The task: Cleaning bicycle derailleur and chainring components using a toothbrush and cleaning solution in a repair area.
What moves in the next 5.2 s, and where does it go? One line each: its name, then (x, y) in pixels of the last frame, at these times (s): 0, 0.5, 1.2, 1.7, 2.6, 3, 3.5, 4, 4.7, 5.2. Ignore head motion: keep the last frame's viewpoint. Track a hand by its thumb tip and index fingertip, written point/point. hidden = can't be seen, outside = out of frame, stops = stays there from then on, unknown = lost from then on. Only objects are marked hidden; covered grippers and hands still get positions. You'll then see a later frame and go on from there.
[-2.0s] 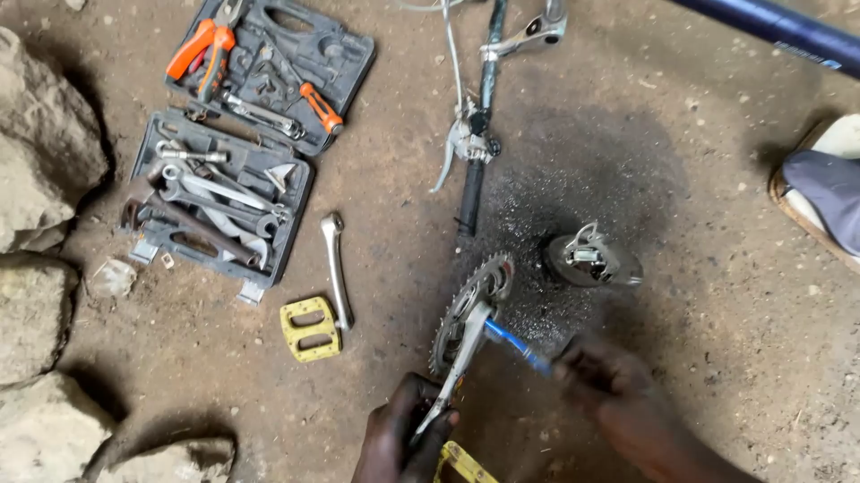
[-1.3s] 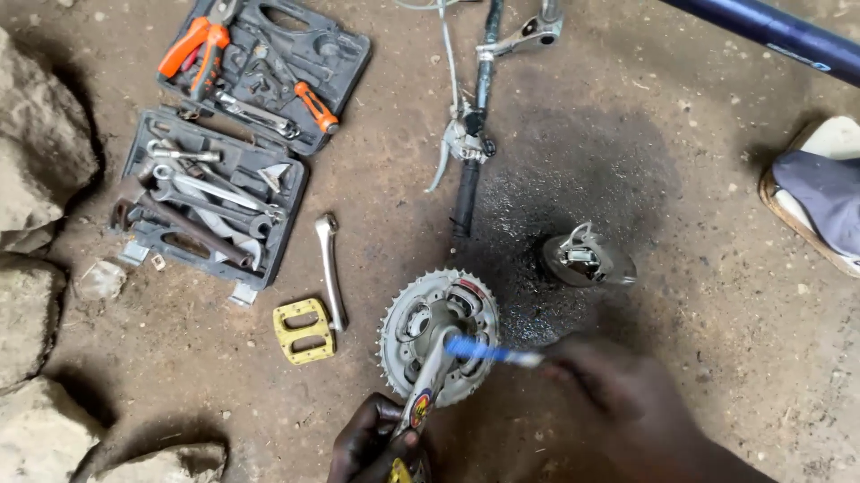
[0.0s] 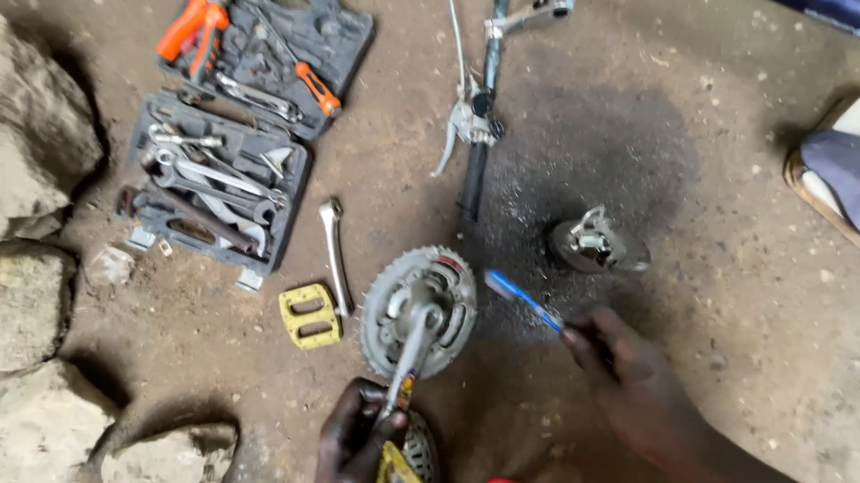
silver crankset with chainrings and yellow pedal: (419, 325) (425, 334) (426, 347) (438, 347) (479, 336) (478, 343) (477, 343) (437, 315) (394, 324) (359, 327)
blue toothbrush: (543, 314) (546, 295) (543, 303) (508, 311) (496, 323) (493, 317) (476, 344) (516, 365) (590, 330) (592, 335)
left hand: (403, 414)/(393, 413) (403, 420)/(401, 415) (404, 443)/(394, 444) (414, 442)/(407, 443) (454, 428)/(440, 418) (458, 435)/(443, 427) (454, 434)/(443, 423) (404, 410)/(402, 407) (371, 421)/(370, 418) (344, 420)/(339, 423)
right hand: (569, 340)/(564, 340) (559, 321)/(565, 328) (566, 320)/(572, 334) (531, 335)/(534, 343) (520, 344)/(527, 357) (522, 336)/(523, 346) (506, 360)/(516, 376) (547, 368)/(553, 380) (622, 340)/(633, 343) unknown

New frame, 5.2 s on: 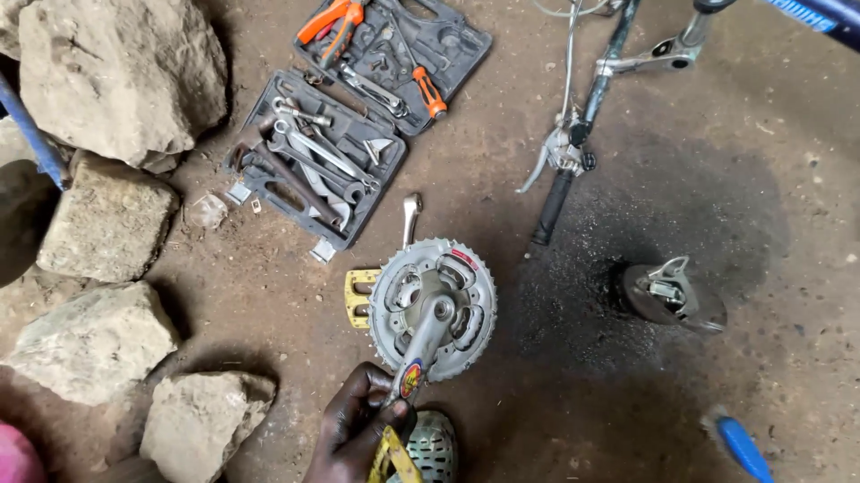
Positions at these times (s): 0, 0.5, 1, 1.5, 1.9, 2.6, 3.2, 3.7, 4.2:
silver crankset with chainrings and yellow pedal: (434, 319) (486, 320) (557, 347) (570, 362) (551, 366) (537, 349) (543, 360) (568, 372) (577, 369)
blue toothbrush: (664, 384) (669, 389) (676, 395) (694, 389) (684, 386) (694, 330) (720, 314) (637, 363) (635, 367)
left hand: (405, 403)/(398, 404) (412, 394)/(413, 374) (506, 423)/(491, 426) (516, 444)/(508, 436) (496, 458)/(476, 446) (487, 436)/(474, 428) (492, 439)/(479, 433) (518, 447)/(501, 442) (542, 453)/(523, 441)

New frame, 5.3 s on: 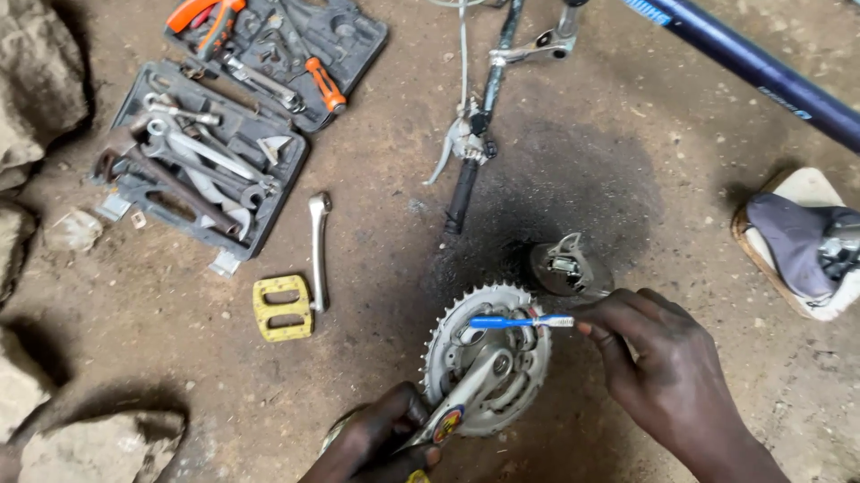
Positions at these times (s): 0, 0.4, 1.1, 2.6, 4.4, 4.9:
silver crankset with chainrings and yellow pedal: (486, 369) (478, 360) (464, 361) (449, 354) (431, 354) (478, 395)
blue toothbrush: (548, 321) (576, 316) (549, 344) (541, 345) (527, 326) (528, 337)
left hand: (442, 450)/(422, 439) (434, 441)/(416, 436) (429, 436)/(414, 441) (421, 439)/(409, 441) (393, 447)/(373, 455) (429, 454)/(396, 471)
right hand: (588, 325)/(579, 323) (615, 328)/(609, 325) (596, 376)/(567, 371) (571, 370)/(573, 379) (557, 352)/(551, 337) (566, 355)/(554, 335)

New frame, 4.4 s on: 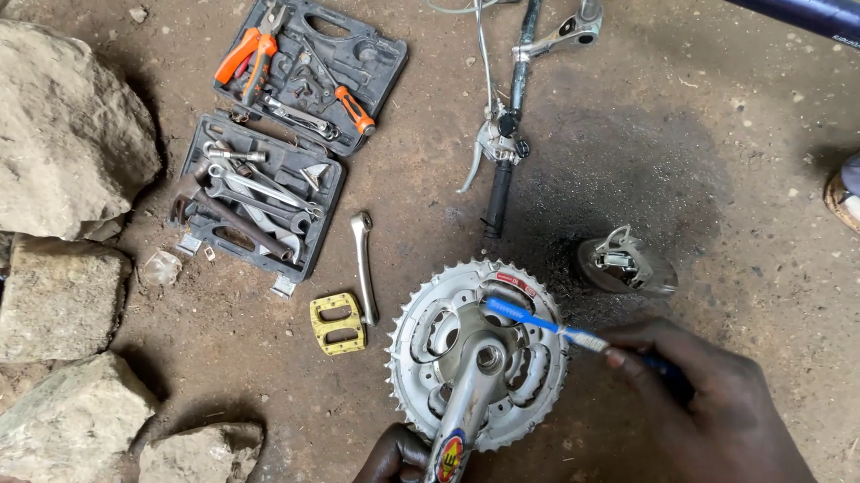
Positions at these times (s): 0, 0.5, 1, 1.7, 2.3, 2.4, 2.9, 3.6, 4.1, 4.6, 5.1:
silver crankset with chainrings and yellow pedal: (480, 366) (532, 406) (426, 321) (479, 326) (492, 322) (482, 327) (474, 333) (473, 350) (433, 323) (459, 306) (764, 393)
blue toothbrush: (575, 335) (575, 348) (591, 345) (542, 389) (515, 413) (516, 400) (514, 403) (577, 353) (630, 347) (715, 336) (811, 324)
left hand: (448, 462)/(429, 470) (485, 469)/outside (381, 407)/(393, 418) (432, 431)/(435, 418) (470, 436)/(453, 418) (462, 449)/(444, 428) (452, 460)/(433, 437) (454, 462)/(433, 442) (434, 410)/(414, 405) (386, 401)/(378, 370) (549, 476)/(587, 464)
right hand: (610, 361)/(603, 345) (619, 366)/(603, 345) (632, 378)/(625, 365) (574, 404)/(575, 406) (537, 439)/(547, 443) (546, 420)/(553, 425) (544, 427)/(545, 420) (606, 364)/(607, 363) unknown

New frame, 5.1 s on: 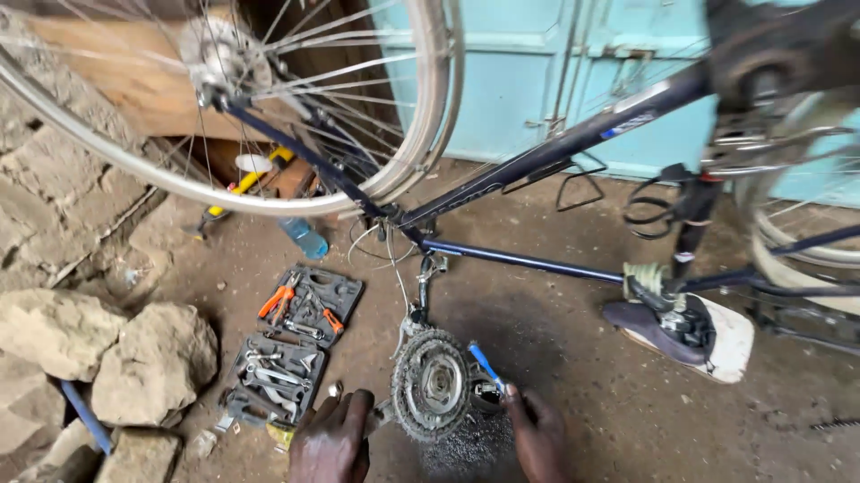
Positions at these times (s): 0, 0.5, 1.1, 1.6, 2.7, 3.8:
silver crankset with chainrings and yellow pedal: (430, 386) (484, 389) (547, 409) (508, 362) (500, 363) (440, 350)
blue toothbrush: (493, 374) (515, 392) (644, 415) (612, 387) (588, 383) (542, 338)
left hand: (356, 424)/(363, 412) (393, 449)/(410, 415) (445, 447)/(468, 426) (447, 428)/(448, 415) (441, 408)/(442, 411) (447, 402)/(451, 415)
right hand: (512, 389)/(503, 407) (530, 404)/(537, 403) (661, 434)/(671, 451) (631, 409)/(630, 434) (593, 396)/(594, 420) (554, 368)/(543, 384)

